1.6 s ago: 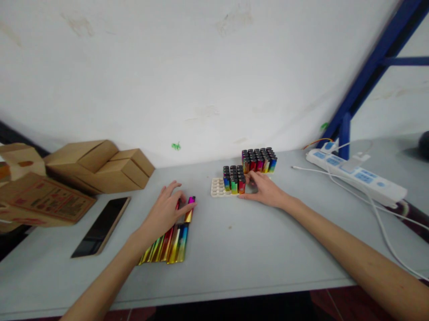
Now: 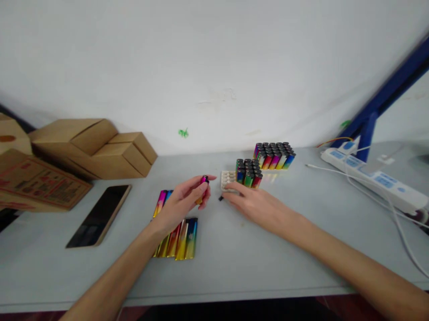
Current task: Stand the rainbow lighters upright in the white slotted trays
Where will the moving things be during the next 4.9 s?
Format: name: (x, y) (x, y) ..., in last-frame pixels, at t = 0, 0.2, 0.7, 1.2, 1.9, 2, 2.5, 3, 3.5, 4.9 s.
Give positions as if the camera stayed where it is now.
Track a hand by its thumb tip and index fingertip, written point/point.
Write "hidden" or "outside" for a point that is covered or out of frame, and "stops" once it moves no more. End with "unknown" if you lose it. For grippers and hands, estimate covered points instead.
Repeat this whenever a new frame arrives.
magenta and gold rainbow lighter: (202, 191) (204, 195) (215, 195) (218, 204) (218, 207) (219, 206) (219, 206) (220, 206) stops
small black lighter cap: (221, 198) (221, 198) (231, 187) (233, 185) (233, 194) (233, 195) (235, 191) (233, 192) stops
left hand: (206, 184)/(215, 179) (207, 190)/(218, 185) (221, 197)/(223, 192) (224, 199)/(224, 194) (227, 203)/(227, 199) (227, 202)/(226, 199) (228, 204)/(226, 198) (229, 204)/(227, 198) (231, 205)/(227, 196) (233, 205)/(222, 202)
right hand: (235, 201)/(226, 198) (227, 202)/(219, 200) (234, 193)/(228, 188) (237, 189)/(232, 185) (236, 198)/(229, 190) (235, 196)/(227, 190) (237, 193)/(237, 188) (237, 194)/(234, 186) (232, 199)/(232, 189) (231, 201)/(231, 192)

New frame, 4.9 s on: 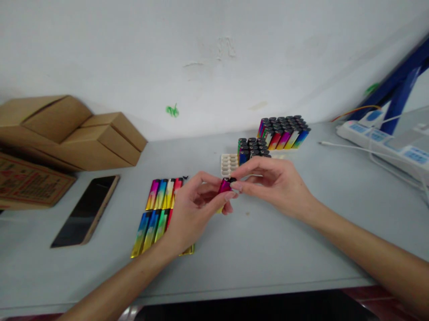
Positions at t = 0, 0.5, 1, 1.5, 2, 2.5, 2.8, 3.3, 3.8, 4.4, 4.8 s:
magenta and gold rainbow lighter: (223, 193) (225, 191) (225, 191) (224, 190) (226, 191) (225, 192) (223, 198) (222, 202) (219, 200) (212, 181) (201, 187)
left hand: (236, 194)/(223, 191) (235, 196)/(224, 195) (235, 197)/(225, 194) (233, 196)/(224, 190) (233, 198)/(227, 191) (235, 197)/(225, 197) (231, 191)/(225, 195) (229, 192)/(227, 197) (226, 190)/(223, 194) (220, 179)/(222, 187) (208, 175)/(204, 198)
right hand: (234, 190)/(233, 179) (236, 195)/(229, 188) (236, 194)/(231, 190) (240, 191)/(232, 181) (237, 196)/(230, 190) (236, 193)/(228, 187) (236, 188)/(227, 178) (235, 189)/(230, 182) (236, 190)/(224, 180) (243, 176)/(229, 162) (239, 180)/(228, 182)

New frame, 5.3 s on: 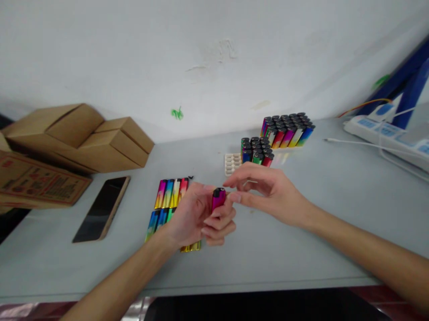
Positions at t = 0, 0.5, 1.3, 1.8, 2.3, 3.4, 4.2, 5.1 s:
magenta and gold rainbow lighter: (218, 202) (223, 210) (233, 201) (235, 203) (238, 200) stops
small black lighter button piece: (191, 177) (191, 177) (191, 177) (191, 177) (191, 177) (221, 179) (217, 184) (226, 189)
left hand: (219, 185)/(211, 214) (225, 194)/(217, 222) (233, 192)/(233, 187) (233, 196)/(236, 187) (186, 179)/(185, 173) (224, 184)/(221, 178) (221, 193)/(219, 182) (226, 195)/(228, 187)
right hand: (232, 199)/(225, 189) (226, 208)/(227, 201) (235, 198)/(234, 194) (237, 200)/(235, 192) (238, 194)/(237, 186) (236, 199)/(232, 190) (235, 202)/(230, 194) (234, 205)/(231, 193)

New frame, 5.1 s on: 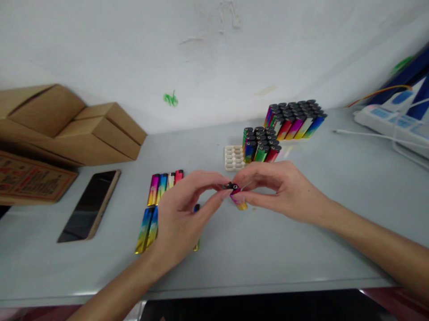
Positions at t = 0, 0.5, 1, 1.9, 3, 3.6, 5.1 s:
magenta and gold rainbow lighter: (239, 197) (238, 198) (250, 184) (246, 188) (252, 190) (245, 186) (249, 193)
small black lighter button piece: (228, 185) (227, 182) (229, 195) (224, 187) hidden hidden (220, 184)
left hand: (227, 193)/(229, 184) (226, 188)/(226, 179) (228, 200)/(233, 195) (227, 194)/(224, 183) (233, 203)/(232, 197) (229, 198)/(239, 183) (226, 191)/(219, 183)
right hand: (237, 205)/(233, 191) (236, 204)/(233, 191) (250, 189)/(240, 174) (245, 202)/(234, 186) (245, 205)/(236, 193) (240, 197)/(239, 180) (251, 192)/(245, 170)

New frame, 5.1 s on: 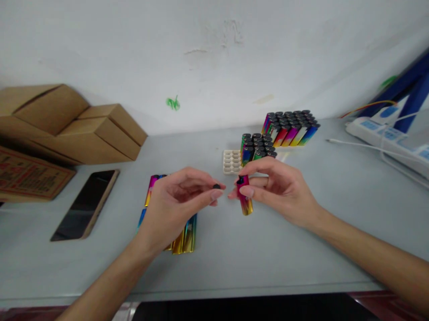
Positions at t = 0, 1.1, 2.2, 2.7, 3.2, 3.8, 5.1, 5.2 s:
small black lighter button piece: (217, 186) (223, 184) (225, 186) (225, 185) (226, 186) (225, 185) (226, 188) (225, 189)
left hand: (223, 193)/(216, 185) (226, 191)/(222, 180) (230, 192)/(220, 186) (229, 191)/(220, 185) (229, 192)/(222, 185) (227, 191)/(221, 182) (227, 193)/(226, 187) (228, 195)/(227, 187)
right hand: (247, 195)/(242, 174) (234, 207)/(239, 186) (235, 208)/(238, 186) (235, 207)/(237, 186) (233, 204)/(238, 187) (233, 206)/(240, 185) (233, 206)/(237, 189) (234, 206)/(237, 190)

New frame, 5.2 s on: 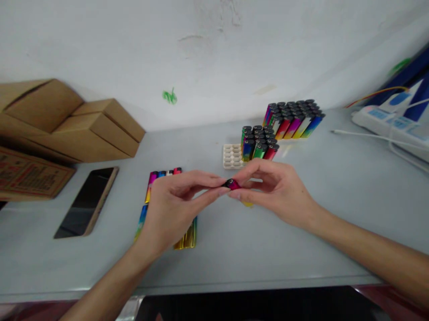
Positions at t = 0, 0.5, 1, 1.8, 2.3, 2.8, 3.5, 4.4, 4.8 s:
left hand: (228, 190)/(227, 183) (227, 188)/(227, 183) (226, 182)/(223, 177) (226, 184)/(225, 181) (228, 185)/(227, 180) (227, 188)/(229, 186) (228, 189)/(230, 185) (227, 193)/(227, 189) (228, 196)/(230, 191)
right hand: (234, 201)/(237, 185) (232, 199)/(237, 184) (232, 197)/(233, 178) (232, 192)/(229, 175) (232, 188)/(230, 175) (233, 192)/(231, 176) (236, 190)/(234, 174) (236, 195)/(231, 184) (236, 197)/(231, 184)

